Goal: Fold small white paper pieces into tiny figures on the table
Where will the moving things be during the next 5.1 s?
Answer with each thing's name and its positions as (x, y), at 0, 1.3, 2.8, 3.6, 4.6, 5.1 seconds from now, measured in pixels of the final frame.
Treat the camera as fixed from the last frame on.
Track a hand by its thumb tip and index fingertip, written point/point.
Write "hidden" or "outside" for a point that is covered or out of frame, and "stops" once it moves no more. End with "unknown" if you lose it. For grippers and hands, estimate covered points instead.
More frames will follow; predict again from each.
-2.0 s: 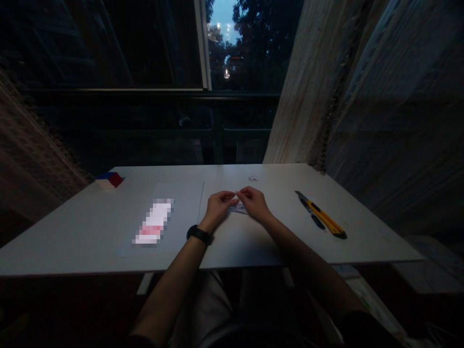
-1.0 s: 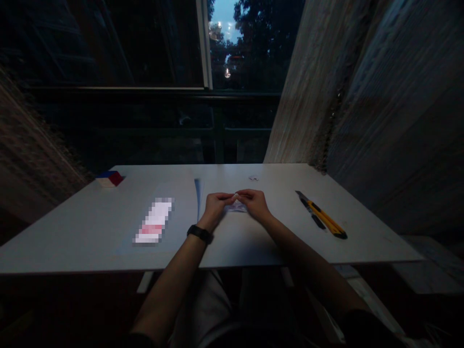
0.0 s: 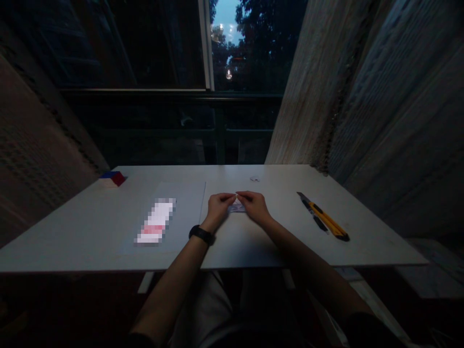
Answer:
right hand: (239, 197)/(235, 194) (239, 200)/(238, 196) (236, 202)/(238, 196) (238, 211)/(235, 199) stops

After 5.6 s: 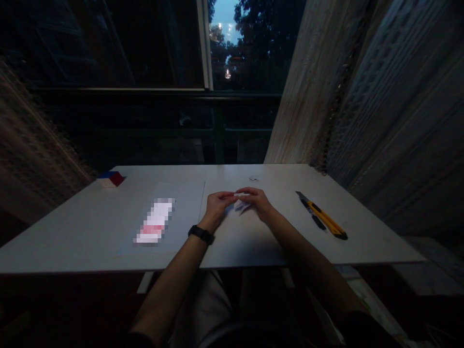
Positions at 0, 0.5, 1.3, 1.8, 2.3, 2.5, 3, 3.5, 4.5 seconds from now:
right hand: (240, 199)/(237, 193) (239, 197)/(240, 196) (238, 198)/(239, 194) (236, 211)/(235, 197) (236, 212)/(234, 197) stops

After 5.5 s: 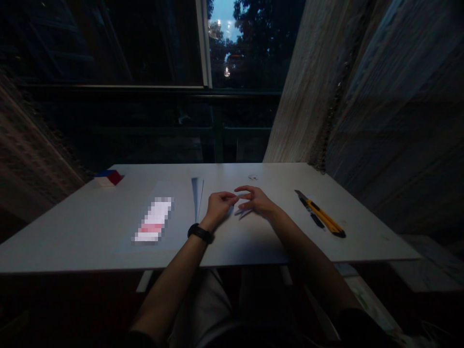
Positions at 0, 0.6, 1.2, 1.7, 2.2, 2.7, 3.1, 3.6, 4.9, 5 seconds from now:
left hand: (239, 199)/(236, 198) (241, 201)/(240, 200) (234, 192)/(230, 191) (241, 199)/(236, 208) stops
right hand: (240, 209)/(235, 191) (238, 211)/(234, 195) (237, 202)/(236, 190) (237, 207)/(239, 203) (237, 209)/(237, 206) (241, 212)/(238, 202) (239, 209)/(235, 199) (239, 211)/(235, 202) (239, 211)/(233, 192) (239, 210)/(234, 192)

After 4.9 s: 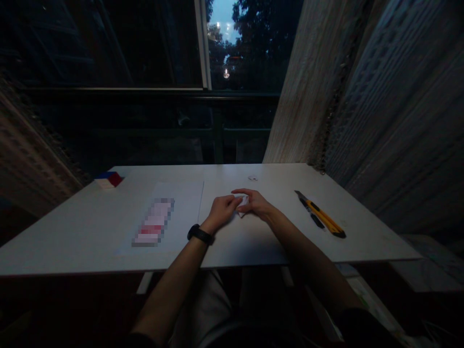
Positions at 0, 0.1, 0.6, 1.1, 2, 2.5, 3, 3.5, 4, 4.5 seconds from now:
small folded white paper piece: (243, 203) (243, 202) (241, 200) (243, 201) (240, 201) (239, 202) (236, 198) stops
left hand: (241, 200)/(234, 211) (242, 201)/(234, 211) (230, 193)/(228, 197) (202, 194)/(195, 190) (232, 194)/(231, 205) (236, 200)/(231, 210) (237, 196)/(233, 194) (234, 199)/(229, 199) (235, 200)/(231, 194) (236, 200)/(232, 197)
right hand: (239, 211)/(233, 193) (239, 211)/(234, 193) (236, 207)/(235, 193) (237, 205)/(236, 193) (235, 210)/(234, 194) (235, 209)/(233, 195) (238, 201)/(241, 188) (236, 202)/(237, 190) (238, 198)/(237, 193) (236, 201)/(236, 195)

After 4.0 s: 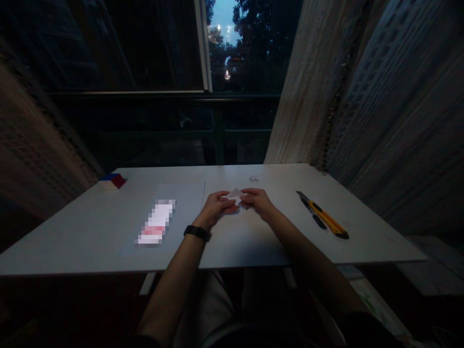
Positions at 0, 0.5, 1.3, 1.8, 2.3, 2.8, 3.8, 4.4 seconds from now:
right hand: (239, 198)/(239, 193) (237, 202)/(238, 196) (240, 199)/(235, 195) (236, 203)/(239, 195) (235, 208)/(235, 200) (236, 205)/(239, 207) (237, 205)/(235, 199) (237, 195)/(237, 202)

